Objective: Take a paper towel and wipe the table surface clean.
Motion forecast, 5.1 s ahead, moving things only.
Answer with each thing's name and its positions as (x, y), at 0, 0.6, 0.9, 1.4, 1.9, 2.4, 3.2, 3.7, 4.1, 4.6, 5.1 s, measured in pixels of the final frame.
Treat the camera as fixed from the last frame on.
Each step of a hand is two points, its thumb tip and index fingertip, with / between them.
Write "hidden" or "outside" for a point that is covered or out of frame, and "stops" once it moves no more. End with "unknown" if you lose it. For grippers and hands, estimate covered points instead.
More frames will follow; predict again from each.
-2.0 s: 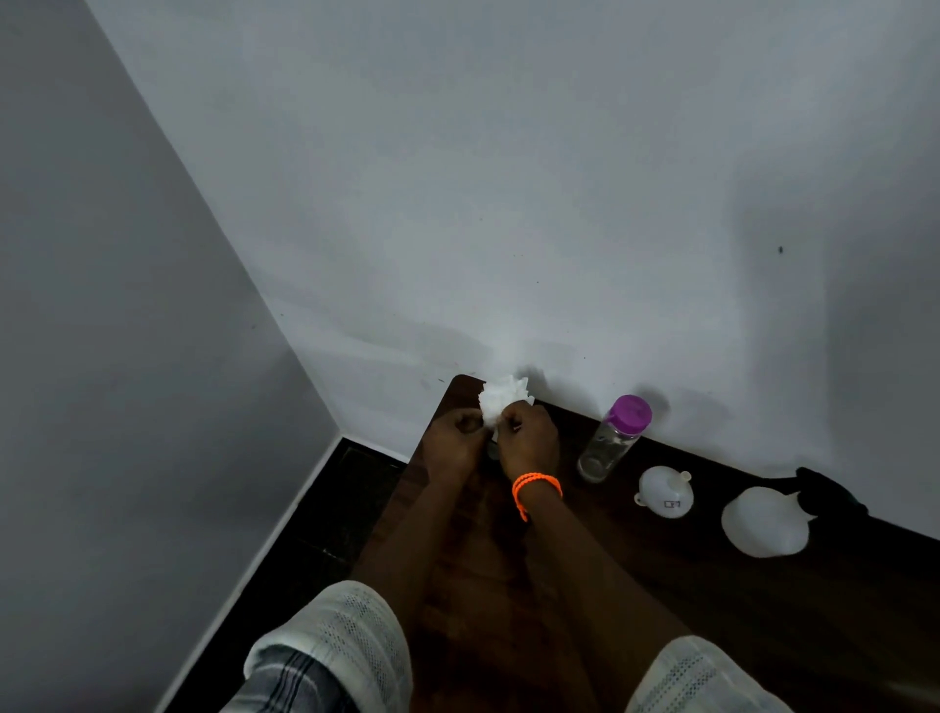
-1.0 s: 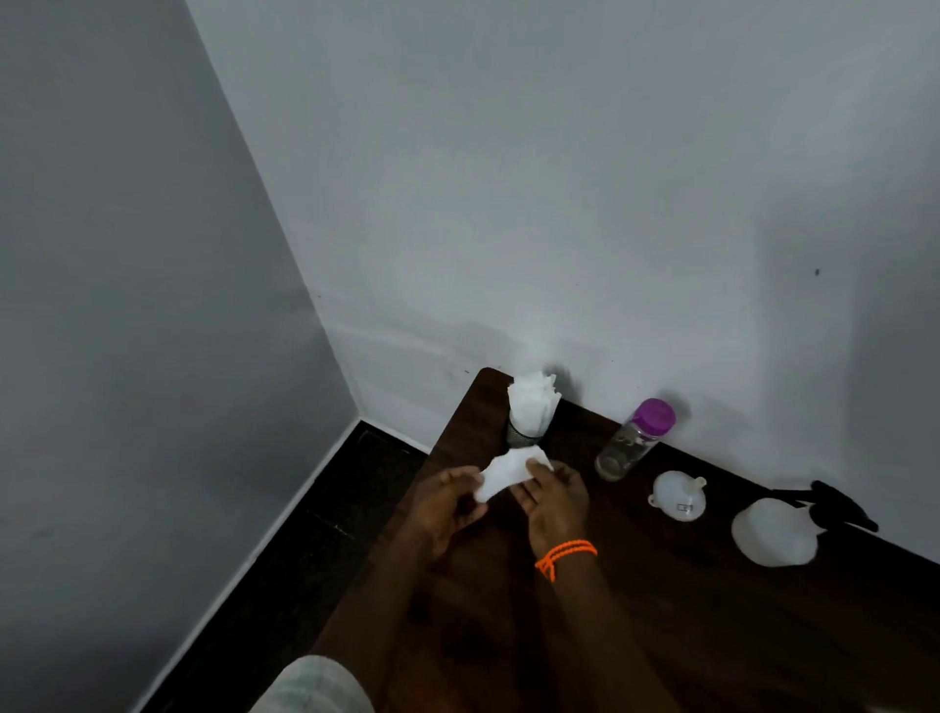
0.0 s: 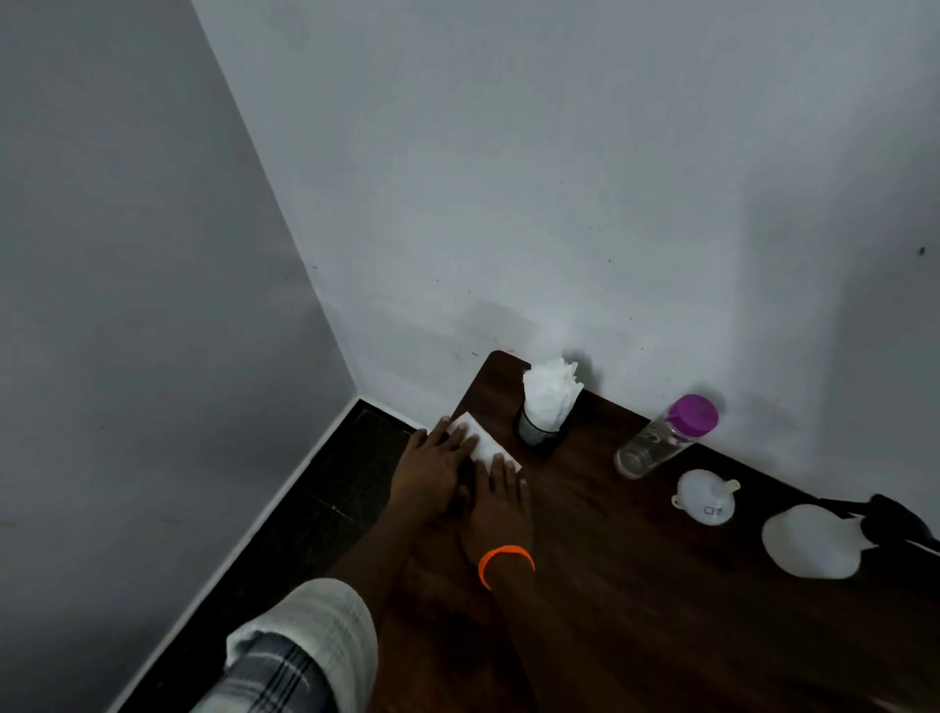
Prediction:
folded white paper towel: (485, 445) (478, 445) (448, 492) (365, 624) outside (417, 694) (535, 481) (617, 510) (585, 592) (493, 712) outside
left hand: (466, 485)/(474, 434) (467, 480)/(468, 435) (435, 541)/(436, 490) (352, 712)/(351, 638) outside outside (528, 516)/(525, 471) (610, 551)/(605, 500) (558, 647)/(566, 586) outside outside
right hand: (462, 500)/(474, 492) (470, 483)/(480, 455) (438, 553)/(446, 534) outside/(372, 672) outside outside (532, 531)/(534, 510) (613, 559)/(621, 520) (577, 660)/(583, 615) outside outside

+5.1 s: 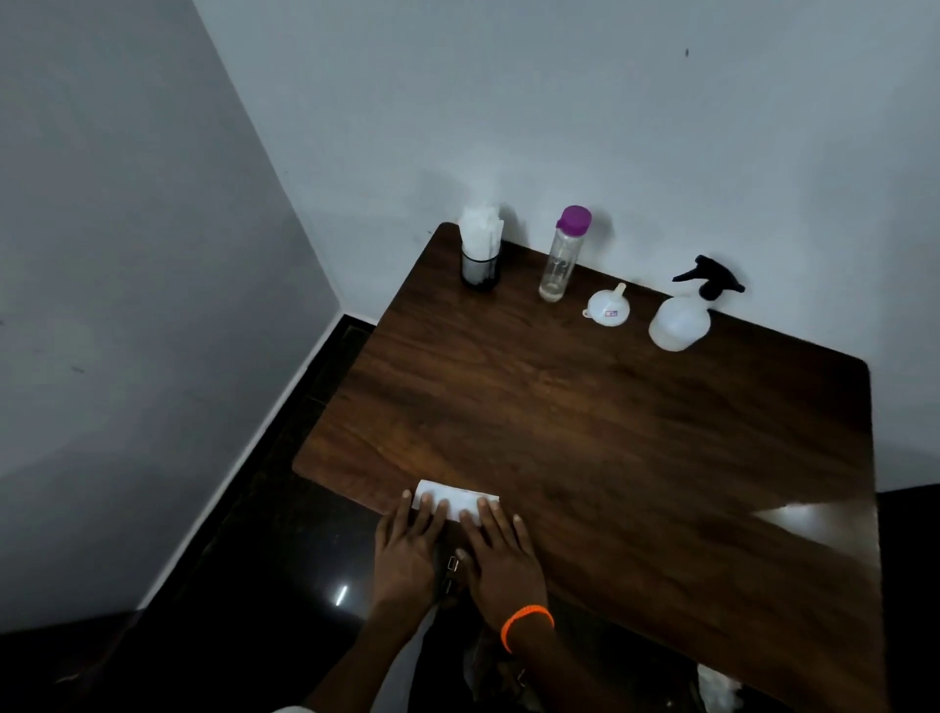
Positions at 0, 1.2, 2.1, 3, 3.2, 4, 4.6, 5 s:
folded white paper towel: (457, 501) (609, 336) (580, 440) (610, 532) (634, 503) (693, 383) (735, 422) (706, 492)
left hand: (441, 559)/(443, 526) (602, 359)/(599, 329) (562, 471)/(570, 432) (593, 596)/(591, 542) (616, 550)/(620, 507) (681, 411)/(684, 375) (722, 447)/(724, 413) (693, 525)/(699, 482)
right hand: (463, 559)/(467, 523) (609, 364)/(614, 347) (577, 490)/(582, 467) (618, 592)/(617, 560) (638, 552)/(637, 532) (700, 411)/(699, 395) (738, 455)/(740, 436) (697, 539)/(701, 523)

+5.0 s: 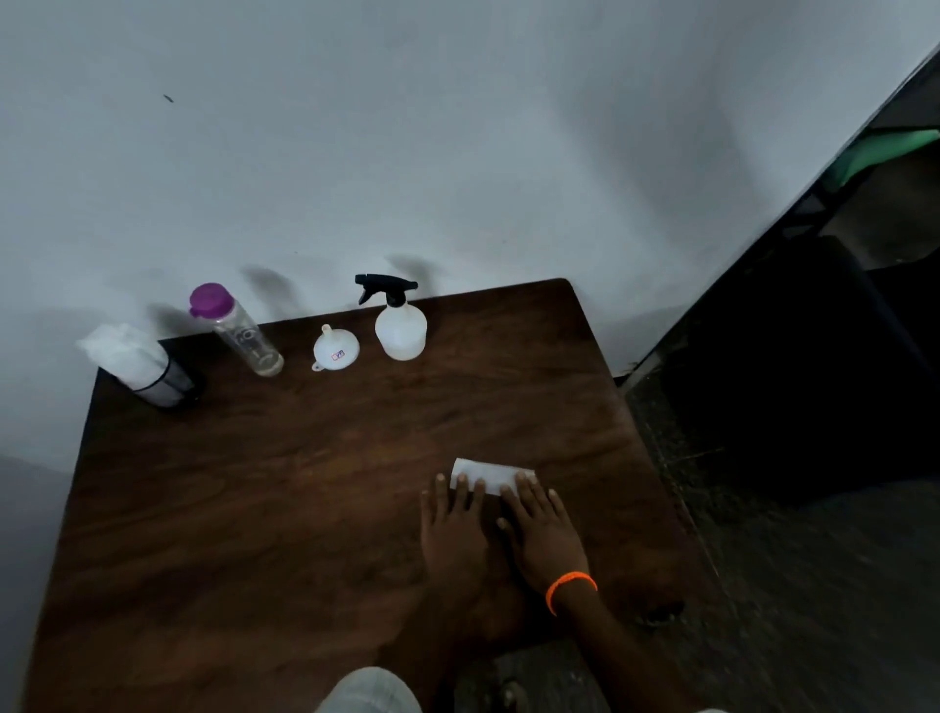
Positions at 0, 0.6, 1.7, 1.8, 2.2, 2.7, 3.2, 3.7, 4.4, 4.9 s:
folded white paper towel: (492, 476) (549, 571) (493, 345) (495, 334) (538, 332) (601, 414) (612, 543) (521, 585) (507, 581) (625, 573)
left hand: (489, 522)/(479, 475) (562, 655)/(539, 609) (499, 368)/(484, 345) (498, 356)/(487, 334) (536, 355)/(531, 332) (595, 443)/(594, 414) (588, 605)/(589, 573) (498, 667)/(499, 621) (522, 589)/(532, 609) (625, 628)/(628, 580)
right hand: (505, 525)/(508, 501) (575, 631)/(569, 602) (509, 363)/(506, 352) (509, 350)/(508, 343) (553, 350)/(552, 339) (616, 439)/(614, 425) (613, 583)/(614, 577) (568, 608)/(560, 592) (517, 606)/(507, 600) (628, 592)/(624, 583)

